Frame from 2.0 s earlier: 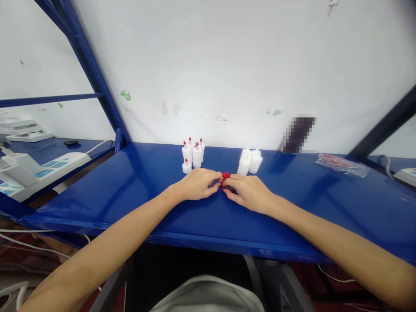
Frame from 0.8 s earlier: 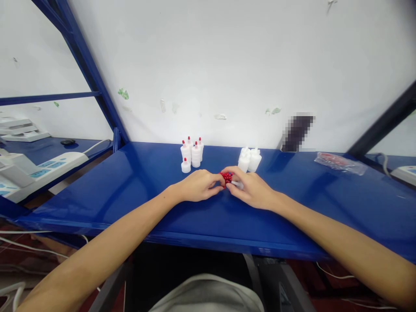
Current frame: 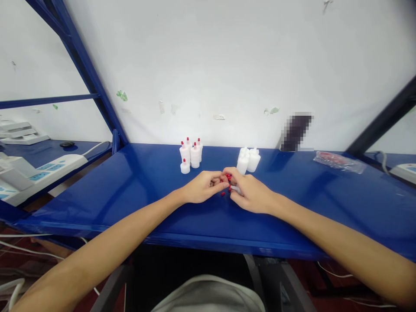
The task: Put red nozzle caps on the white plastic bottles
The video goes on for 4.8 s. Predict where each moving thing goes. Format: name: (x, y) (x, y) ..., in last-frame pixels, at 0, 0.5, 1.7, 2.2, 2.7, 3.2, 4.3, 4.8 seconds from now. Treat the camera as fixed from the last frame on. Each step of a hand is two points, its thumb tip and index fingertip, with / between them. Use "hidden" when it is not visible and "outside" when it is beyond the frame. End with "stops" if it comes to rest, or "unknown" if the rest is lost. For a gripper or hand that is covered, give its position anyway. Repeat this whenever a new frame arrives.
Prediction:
white nozzle lid: (235, 188) (232, 187) (182, 149) stops
white nozzle lid with red tip: hidden hidden (189, 192) (178, 168) (167, 144) (185, 158) hidden (184, 162)
small red nozzle cap: (224, 179) (226, 183) (181, 143) stops
left hand: (230, 184)/(227, 188) (233, 190)/(223, 191) (186, 154)/(178, 163) (183, 180)/(177, 180) (172, 140)/(170, 143) (183, 156)/(182, 155) (205, 164)/(209, 166) (217, 167)/(219, 171)
right hand: (234, 192)/(223, 178) (232, 191)/(229, 191) (229, 191)/(218, 188) (229, 193)/(221, 196) (230, 189)/(223, 193) (231, 188)/(224, 192) (251, 141)/(247, 137) (245, 148)/(240, 146)

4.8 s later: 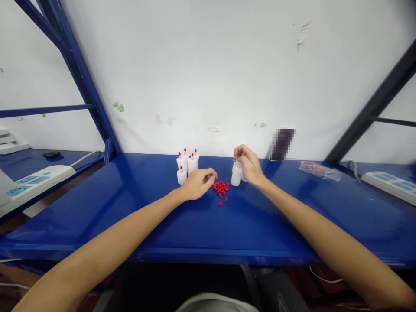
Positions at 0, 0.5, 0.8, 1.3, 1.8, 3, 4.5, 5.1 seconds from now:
stack of white nozzle lids: (237, 174) (236, 175) (235, 176) (236, 178) (238, 186) (238, 185) (238, 184) (236, 182)
left hand: (213, 177)/(216, 181) (214, 184)/(223, 182) (215, 185)/(222, 184) (213, 185)/(221, 185) (211, 185)/(220, 184) (212, 188)/(216, 188) (215, 189)/(216, 188) (219, 179)/(220, 176)
right hand: (239, 159)/(235, 158) (238, 162)/(234, 160) (237, 163)/(232, 162) (237, 165)/(232, 166) (231, 173)/(227, 172) (226, 185)/(228, 190) (230, 184)/(231, 188) (228, 183)/(226, 175)

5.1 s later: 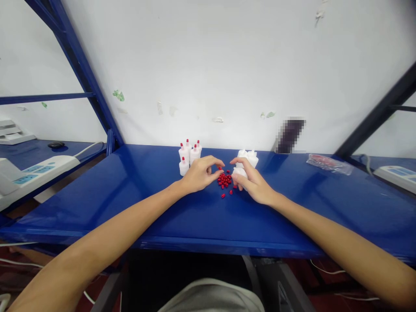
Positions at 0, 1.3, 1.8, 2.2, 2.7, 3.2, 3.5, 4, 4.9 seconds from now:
stack of white nozzle lids: (240, 174) (232, 179) (233, 182) (234, 182) (235, 181) (235, 181) (235, 181) (234, 184) (232, 195)
white nozzle lid: hidden hidden hidden hidden (220, 168) (183, 160) stops
small red nozzle cap: (219, 168) hidden hidden hidden (215, 163) (193, 156) (182, 152) hidden hidden
left hand: (222, 171)/(224, 167) (227, 172)/(224, 166) (227, 176)/(229, 168) (230, 178)/(220, 180) (216, 163)/(209, 171) (183, 149)/(176, 156) (186, 152)/(178, 158) (189, 148)/(178, 156) (201, 154)/(194, 164)
right hand: (232, 174)/(230, 167) (225, 183)/(219, 171) (225, 187)/(218, 176) (226, 187)/(218, 177) (226, 184)/(221, 162) (226, 184)/(218, 171) (225, 184)/(218, 176) (225, 187)/(224, 188) (226, 198)/(227, 199)

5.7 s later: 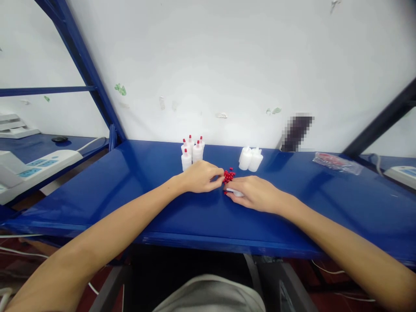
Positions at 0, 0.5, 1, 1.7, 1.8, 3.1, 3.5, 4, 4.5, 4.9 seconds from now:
stack of white nozzle lids: (237, 192) (248, 173) (248, 173) (240, 177) (240, 177) (241, 182) (245, 180) (246, 177) (246, 175) (244, 174)
small red nozzle cap: hidden hidden hidden (230, 170) (230, 171) hidden (184, 145) stops
left hand: (222, 178)/(216, 183) (225, 175)/(226, 171) (230, 174)/(232, 171) (229, 174)/(233, 172) (231, 174)/(231, 176) (186, 142)/(178, 148) (188, 146)/(182, 149) (215, 166)/(211, 169) (218, 181)/(226, 182) (218, 182)/(224, 184)
right hand: (230, 195)/(230, 197) (231, 173)/(231, 175) (234, 170)/(233, 175) (233, 180)/(229, 167) (232, 179)/(228, 170) (234, 184)/(230, 185) (235, 181)/(233, 182) (237, 178)/(237, 182) (241, 175)/(240, 177) (240, 175)/(239, 174)

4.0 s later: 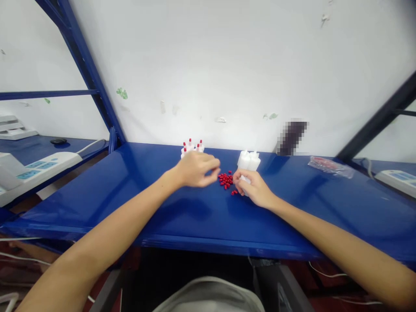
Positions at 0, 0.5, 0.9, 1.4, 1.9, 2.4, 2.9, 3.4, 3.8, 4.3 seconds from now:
left hand: (216, 169)/(211, 171) (218, 183)/(226, 184) (218, 184)/(224, 186) (225, 180)/(224, 180) (227, 171)/(220, 182) (230, 166)/(227, 169) (233, 170)/(230, 169) (236, 181)/(232, 178) (237, 182)/(233, 182) (231, 172)/(225, 176)
right hand: (237, 181)/(237, 184) (241, 177)/(239, 180) (239, 178)/(238, 177) (237, 178)/(234, 182) (233, 178)/(234, 183) (235, 177)/(234, 177) (233, 182)/(229, 165) (233, 185)/(228, 179) (233, 186)/(228, 184) (229, 188)/(223, 169)

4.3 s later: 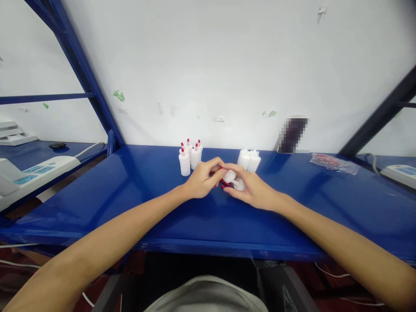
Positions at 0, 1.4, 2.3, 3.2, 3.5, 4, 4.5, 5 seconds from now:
white nozzle lid: (229, 176) (201, 172) stops
small red nozzle cap: (222, 168) (202, 168) stops
left hand: (228, 172)/(223, 176) (224, 186)/(230, 188) (224, 185)/(229, 187) (224, 186)/(229, 188) (224, 186)/(229, 188) (230, 187)/(230, 184) (231, 188)/(231, 184) (231, 183)/(230, 182)
right hand: (228, 189)/(221, 168) (239, 194)/(238, 194) (237, 189)/(234, 186) (246, 190)/(241, 187) (241, 189)/(241, 188) (232, 186)/(233, 190) (236, 189)/(234, 193) (233, 187)/(231, 178)

